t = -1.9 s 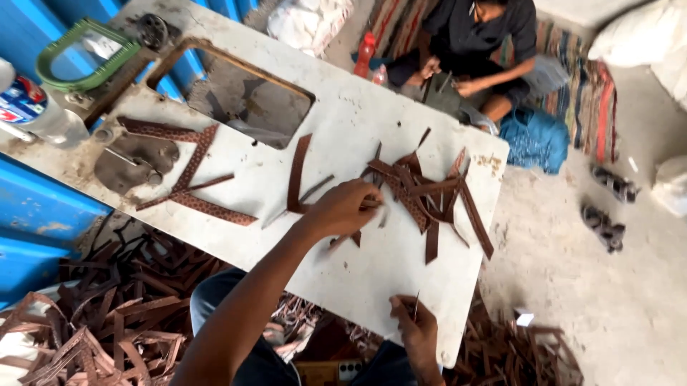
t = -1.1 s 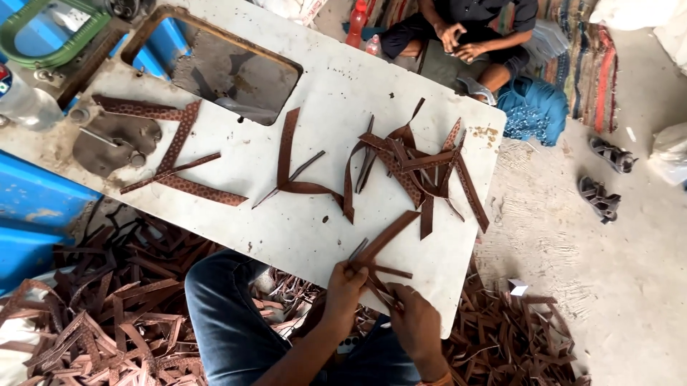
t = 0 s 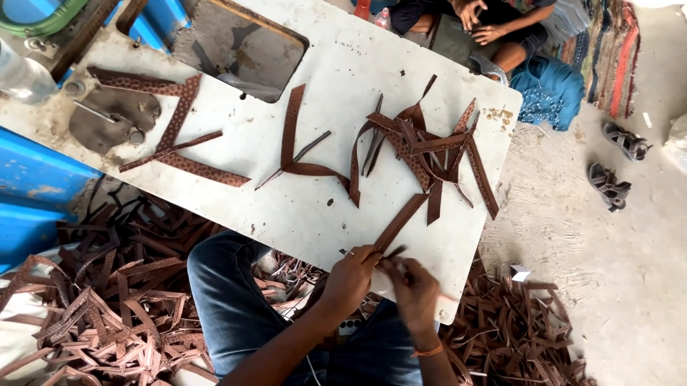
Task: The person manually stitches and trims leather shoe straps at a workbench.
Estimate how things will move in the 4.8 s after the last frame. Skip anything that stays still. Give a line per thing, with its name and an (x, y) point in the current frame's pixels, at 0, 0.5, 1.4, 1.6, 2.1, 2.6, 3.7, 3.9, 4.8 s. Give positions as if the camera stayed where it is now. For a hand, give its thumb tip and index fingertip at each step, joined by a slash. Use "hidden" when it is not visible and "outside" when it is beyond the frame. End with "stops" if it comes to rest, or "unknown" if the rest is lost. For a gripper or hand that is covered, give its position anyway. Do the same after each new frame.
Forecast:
small metal thread snips: (399, 270) (397, 265) (395, 269) (391, 265) (396, 265) (389, 263) (387, 263) (385, 263) (382, 258)
left hand: (368, 271)/(376, 255) (378, 257)/(377, 259) (377, 257)/(375, 258) (381, 261)/(376, 260) (373, 256)/(371, 254) (371, 254)/(368, 255) (367, 259)/(360, 254) (368, 260)/(360, 254) (362, 255)/(360, 255)
right hand: (388, 267)/(390, 261) (396, 261)/(400, 273) (389, 271)/(403, 277) (390, 269)/(401, 278) (396, 269)/(406, 274) (389, 264)/(400, 271) (386, 267)/(400, 275) (383, 267)/(398, 273) (379, 260)/(393, 271)

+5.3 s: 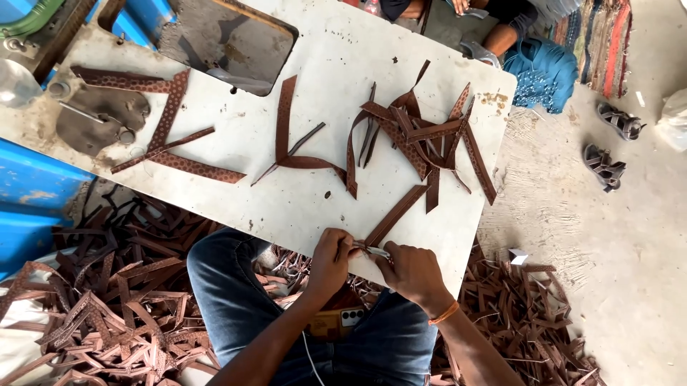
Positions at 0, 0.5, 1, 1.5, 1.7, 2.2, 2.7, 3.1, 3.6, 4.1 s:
small metal thread snips: (376, 251) (373, 249) (373, 248) (381, 252) (384, 268) (395, 266) (405, 263) (457, 261) (394, 274) (415, 245)
brown V-shaped leather sandal strap: (365, 248) (362, 246) (362, 247) (362, 245) (373, 253) (85, 342) hidden hidden hidden hidden
brown V-shaped leather sandal strap: (283, 161) (283, 161) (283, 161) (283, 161) (283, 161) (283, 161) (282, 153) (314, 238) (365, 240) (367, 240)
left hand: (350, 238)/(351, 243) (345, 236)/(349, 240) (346, 238)/(349, 242) (316, 237)/(324, 234) (257, 257)/(266, 252) (322, 279)/(327, 275) (286, 160)/(283, 148) (302, 234)/(313, 230) (365, 243)/(365, 228) (373, 250)/(368, 237)
right hand: (374, 256)/(388, 263) (371, 254)/(385, 259) (369, 252)/(379, 254) (369, 258)/(386, 248) (375, 274)/(390, 265) (277, 305)/(257, 279) (387, 257)/(381, 256) (436, 253)/(427, 250) (398, 277)/(395, 256) (410, 244)/(417, 235)

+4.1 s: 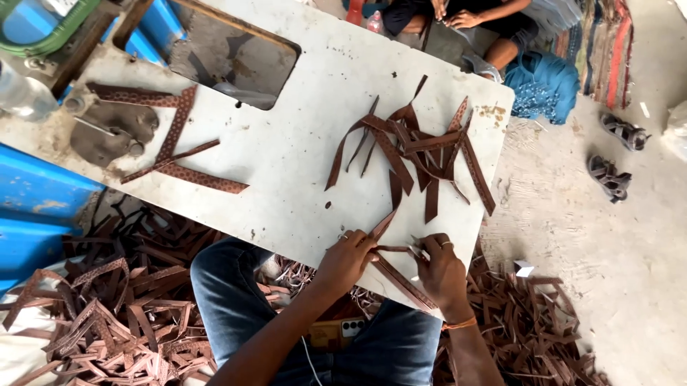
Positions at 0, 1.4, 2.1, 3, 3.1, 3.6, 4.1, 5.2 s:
small metal thread snips: (419, 253) (394, 259) (387, 254) (385, 252) (386, 251) (387, 260) (389, 261) (379, 257)
left hand: (377, 258)/(372, 245) (371, 251)/(371, 248) (373, 265)/(374, 248) (372, 264)/(372, 252) (371, 259)/(371, 251) (371, 255)/(370, 250) (364, 246)/(364, 251) (355, 248)/(354, 248)
right hand: (414, 252)/(420, 244) (388, 265)/(398, 265) (385, 259)/(399, 270) (383, 257)/(397, 262) (386, 256)/(396, 262) (386, 265)/(399, 269) (389, 263)/(400, 268) (378, 262)/(388, 263)

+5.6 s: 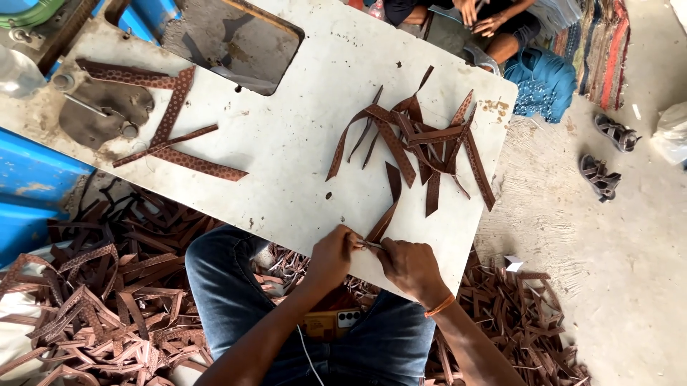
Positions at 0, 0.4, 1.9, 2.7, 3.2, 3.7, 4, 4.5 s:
small metal thread snips: (372, 246) (377, 254) (431, 259) (402, 250) (391, 238) (394, 251) (389, 249) (389, 265)
brown V-shaped leather sandal strap: (374, 112) (374, 112) (360, 148) (365, 237) (371, 239) (370, 238) (373, 237) (368, 244)
left hand: (354, 240)/(352, 238) (348, 240)/(351, 241) (353, 161)/(357, 171) (370, 245)/(368, 234) (359, 253)/(368, 241) (364, 252)/(368, 240) (376, 251)/(373, 236) (369, 241)/(368, 243)
right hand: (375, 251)/(384, 254) (377, 259)/(379, 254) (416, 251)/(403, 256) (402, 249)/(407, 240) (377, 238)/(384, 239) (392, 253)/(398, 243) (375, 250)/(379, 244) (379, 271)/(387, 263)

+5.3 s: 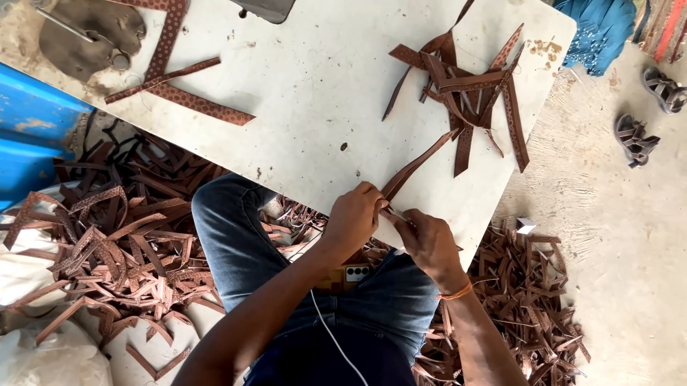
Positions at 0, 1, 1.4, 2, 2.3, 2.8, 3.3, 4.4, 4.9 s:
small metal thread snips: (398, 216) (397, 211) (394, 208) (396, 214) (391, 211) (389, 210) (382, 206) (402, 220) (355, 228)
left hand: (385, 201)/(380, 204) (377, 200)/(372, 200) (380, 206)/(374, 206) (376, 204)/(373, 200) (378, 208)/(372, 205) (365, 198)/(366, 195) (359, 201)/(362, 202) (271, 218)/(281, 218) (304, 286)/(295, 272)
right hand: (394, 220)/(403, 226) (396, 213)/(405, 217) (391, 212)/(407, 219) (394, 218)/(405, 223) (388, 216)/(403, 223) (387, 214)/(400, 219) (378, 210)/(395, 217) (389, 231)/(403, 214) (350, 225)/(352, 211)

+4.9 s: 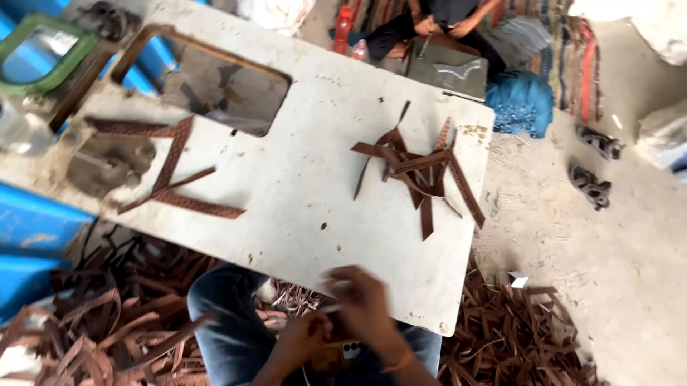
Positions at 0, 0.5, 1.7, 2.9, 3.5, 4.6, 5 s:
small metal thread snips: (335, 295) (432, 295) (413, 282) (363, 277) (365, 270) stops
brown V-shaped leather sandal strap: (448, 155) (441, 164) (336, 238) (344, 262) stops
left hand: (295, 363)/(286, 350) (421, 176)/(434, 165) (371, 282)/(379, 289) (350, 272)/(346, 265) (349, 262)/(347, 263) (345, 262)/(344, 261) (343, 260)/(343, 258)
right hand: (329, 292)/(331, 280) (418, 284)/(411, 287) (399, 277)/(398, 274) (352, 277)/(351, 279) (361, 275)/(376, 278) (363, 272)/(374, 274) (361, 274)/(373, 271)

